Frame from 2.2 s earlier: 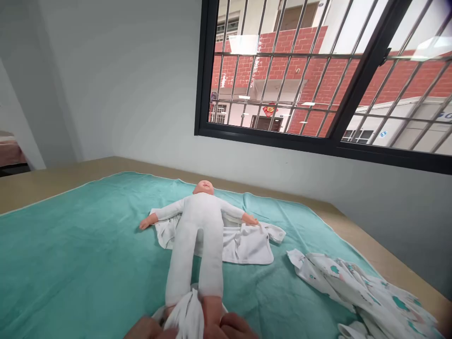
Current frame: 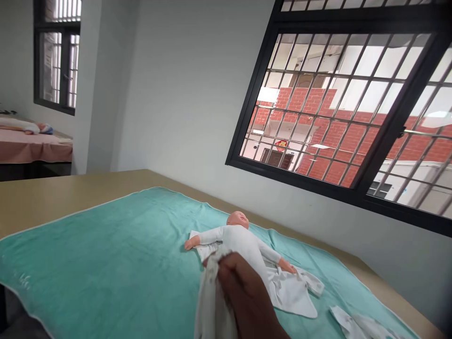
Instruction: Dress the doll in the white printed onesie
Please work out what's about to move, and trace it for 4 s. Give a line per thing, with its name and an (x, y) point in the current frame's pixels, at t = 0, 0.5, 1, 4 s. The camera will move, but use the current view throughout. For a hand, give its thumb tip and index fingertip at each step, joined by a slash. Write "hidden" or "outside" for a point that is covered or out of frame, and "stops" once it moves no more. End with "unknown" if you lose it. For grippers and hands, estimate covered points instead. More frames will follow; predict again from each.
white baby pants: (213, 297) (175, 277) (156, 268) hidden
white baby shirt: (286, 287) (286, 287) (286, 287) (238, 268)
right hand: (220, 267)/(216, 281) (232, 264)/(226, 266) (297, 311)/(293, 326) (285, 267)/(287, 274)

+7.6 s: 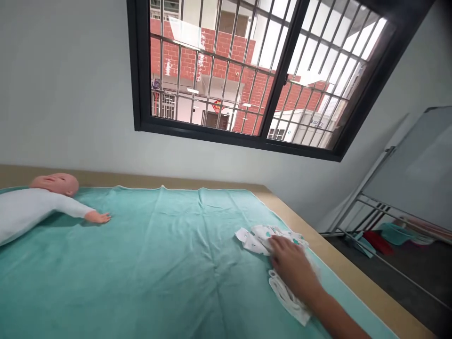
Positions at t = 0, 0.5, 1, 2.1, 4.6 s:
white onesie with teal print: (268, 242) (295, 210) (186, 269) (189, 252) (179, 225)
right hand: (277, 258)/(267, 243) (320, 199)/(310, 193) (196, 229)/(196, 231) (246, 211)/(243, 214) unknown

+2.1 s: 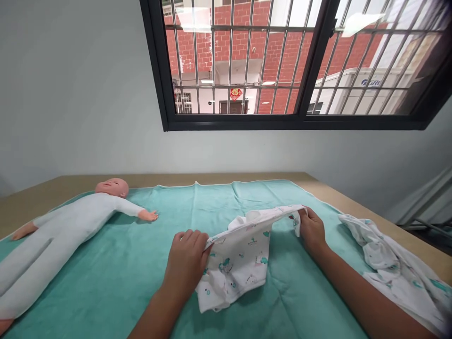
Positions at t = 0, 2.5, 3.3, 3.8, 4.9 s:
white onesie with teal print: (240, 254) (223, 225) (216, 226) (216, 232) (212, 230)
left hand: (208, 242)/(205, 247) (178, 207)/(183, 197) (207, 237)/(208, 243) (173, 221)/(172, 218) (165, 222)/(164, 215)

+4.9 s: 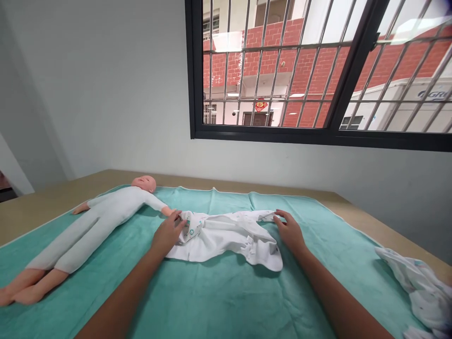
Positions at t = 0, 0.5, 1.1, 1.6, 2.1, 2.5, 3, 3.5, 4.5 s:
white onesie with teal print: (225, 237) (224, 235) (223, 237) (225, 238) (221, 236) (221, 234) (227, 245) (226, 251) (229, 241)
left hand: (184, 221)/(183, 215) (181, 225)/(179, 213) (163, 218)/(163, 203) (185, 243)/(184, 237) (170, 215)/(171, 213) (203, 263)/(212, 258) (207, 261)/(201, 272) (183, 215)/(187, 211) (225, 225)/(228, 223)
right hand: (274, 217)/(273, 215) (258, 232)/(257, 231) (258, 231)/(258, 234) (260, 225)/(259, 228) (271, 217)/(271, 219) (261, 268)/(257, 266) (282, 268)/(279, 275) (271, 223)/(264, 214) (255, 222)/(254, 223)

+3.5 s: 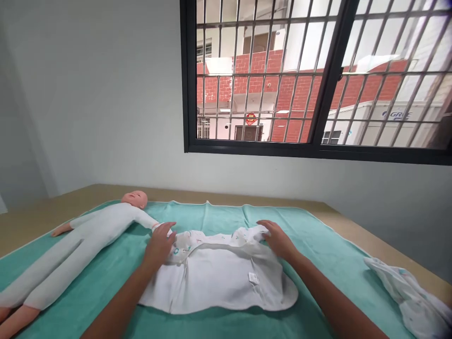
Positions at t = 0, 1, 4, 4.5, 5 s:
baby doll with white cloth body: (97, 229) (97, 229) (222, 241) (223, 240) (226, 233)
white onesie with teal print: (219, 271) (222, 259) (171, 259) (171, 259) (160, 244)
left hand: (174, 232)/(178, 228) (218, 242)/(221, 239) unknown
right hand: (264, 237)/(256, 228) (247, 237)/(247, 238) (240, 220)/(234, 213) (213, 213)/(212, 203) (181, 239)/(190, 231)

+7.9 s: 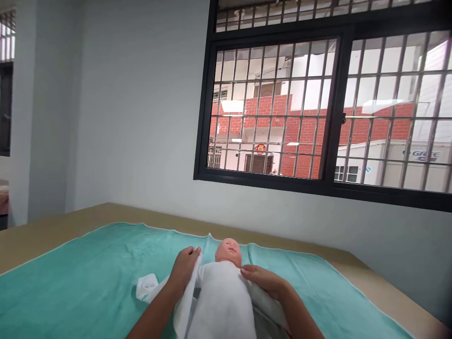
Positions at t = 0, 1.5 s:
baby doll with white cloth body: (225, 301) (206, 317)
white onesie with teal print: (184, 297) (148, 309)
left hand: (200, 245)/(195, 258) (195, 290)/(190, 294)
right hand: (242, 270)/(240, 276) (223, 277)/(220, 281)

